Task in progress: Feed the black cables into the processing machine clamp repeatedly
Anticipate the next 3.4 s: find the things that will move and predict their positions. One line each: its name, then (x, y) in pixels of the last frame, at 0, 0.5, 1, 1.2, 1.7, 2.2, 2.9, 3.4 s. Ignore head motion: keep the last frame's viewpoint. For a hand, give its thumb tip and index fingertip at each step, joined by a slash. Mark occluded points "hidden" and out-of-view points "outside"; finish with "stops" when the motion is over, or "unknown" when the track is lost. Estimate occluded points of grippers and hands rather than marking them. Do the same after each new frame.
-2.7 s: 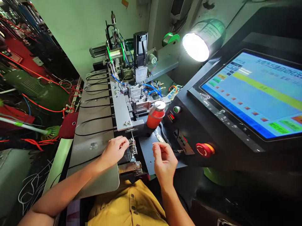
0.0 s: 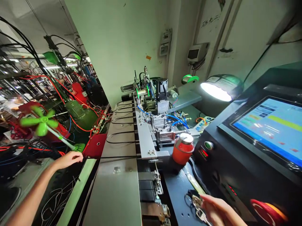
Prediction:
black cable: (106, 158) (105, 159) (102, 160) (100, 169) (103, 174) (102, 175) (98, 170) (98, 169)

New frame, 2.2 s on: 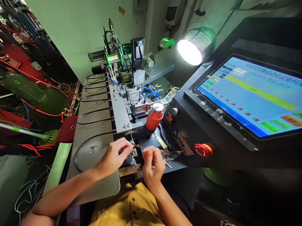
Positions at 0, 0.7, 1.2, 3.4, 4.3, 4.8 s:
black cable: (76, 158) (73, 153) (72, 153) (74, 133) stops
left hand: (132, 147)/(131, 153) (130, 143)/(130, 148) (130, 144)/(131, 144) (86, 144)/(90, 142) (59, 131)/(61, 132) (136, 153)/(136, 158)
right hand: (148, 151)/(145, 155) (151, 147)/(150, 152) (135, 140)/(138, 148) unknown

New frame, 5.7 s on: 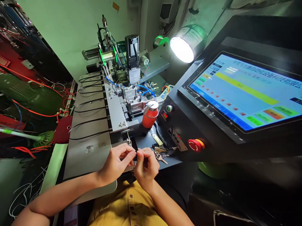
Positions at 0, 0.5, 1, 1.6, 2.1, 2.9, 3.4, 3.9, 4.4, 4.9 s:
black cable: (72, 177) (75, 164) (76, 164) (76, 161) (76, 159) (80, 143) (77, 145) (73, 148) (68, 153) (77, 155)
left hand: (135, 153)/(135, 158) (127, 141)/(126, 148) (126, 141)/(126, 147) (125, 143)/(129, 141) (122, 144)/(124, 144) (75, 144)/(74, 150) unknown
right hand: (140, 152)/(138, 157) (147, 144)/(144, 147) (141, 141)/(141, 147) (132, 138)/(134, 145) (136, 142)/(132, 142) (167, 154)/(163, 149) (159, 151)/(155, 147) (151, 149)/(146, 146) (134, 149)/(135, 155) (137, 149)/(134, 154)

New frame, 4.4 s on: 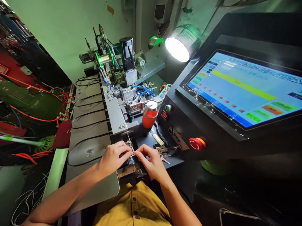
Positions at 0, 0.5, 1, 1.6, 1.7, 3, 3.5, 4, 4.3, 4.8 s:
black cable: (68, 158) (78, 159) (71, 157) (71, 157) (71, 157) (70, 138) stops
black cable: hidden hidden hidden hidden hidden hidden hidden (65, 165) (59, 168) (63, 172)
left hand: (132, 151)/(132, 154) (135, 150)/(134, 156) (126, 142)/(127, 148) (127, 142)/(127, 147) (128, 142)/(127, 148) (113, 147)/(113, 149) (70, 149)/(66, 149) (64, 128)/(70, 126) (128, 151)/(131, 153) (132, 153)/(134, 157)
right hand: (135, 151)/(136, 157) (137, 151)/(135, 156) (147, 143)/(146, 149) (131, 140)/(135, 147) (131, 140)/(135, 146) unknown

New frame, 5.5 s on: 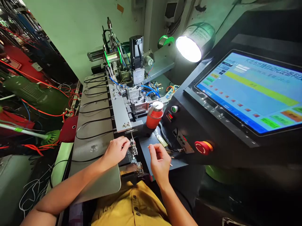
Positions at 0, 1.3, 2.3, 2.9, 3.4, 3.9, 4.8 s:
black cable: (68, 160) (73, 151) (99, 142) (88, 146) (73, 152) (77, 152) (74, 151)
left hand: (129, 142)/(129, 147) (130, 147)/(135, 146) (96, 141)/(97, 146) unknown
right hand: (151, 145)/(150, 152) (137, 139)/(139, 146) (162, 153)/(157, 148) (160, 150)/(154, 148) (154, 150)/(149, 148) (140, 149)/(140, 155) (153, 146)/(152, 152)

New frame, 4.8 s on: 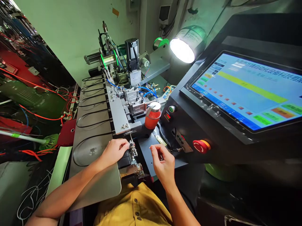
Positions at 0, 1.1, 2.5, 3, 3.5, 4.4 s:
black cable: (73, 155) (72, 153) (75, 140) stops
black cable: hidden hidden hidden hidden (67, 164) (71, 154)
left hand: (129, 144)/(128, 150) (128, 147)/(134, 145) (62, 135)/(68, 137) (73, 152)/(70, 152) (72, 127)/(76, 128) (136, 157)/(135, 162)
right hand: (152, 147)/(151, 152) (135, 140)/(138, 147) unknown

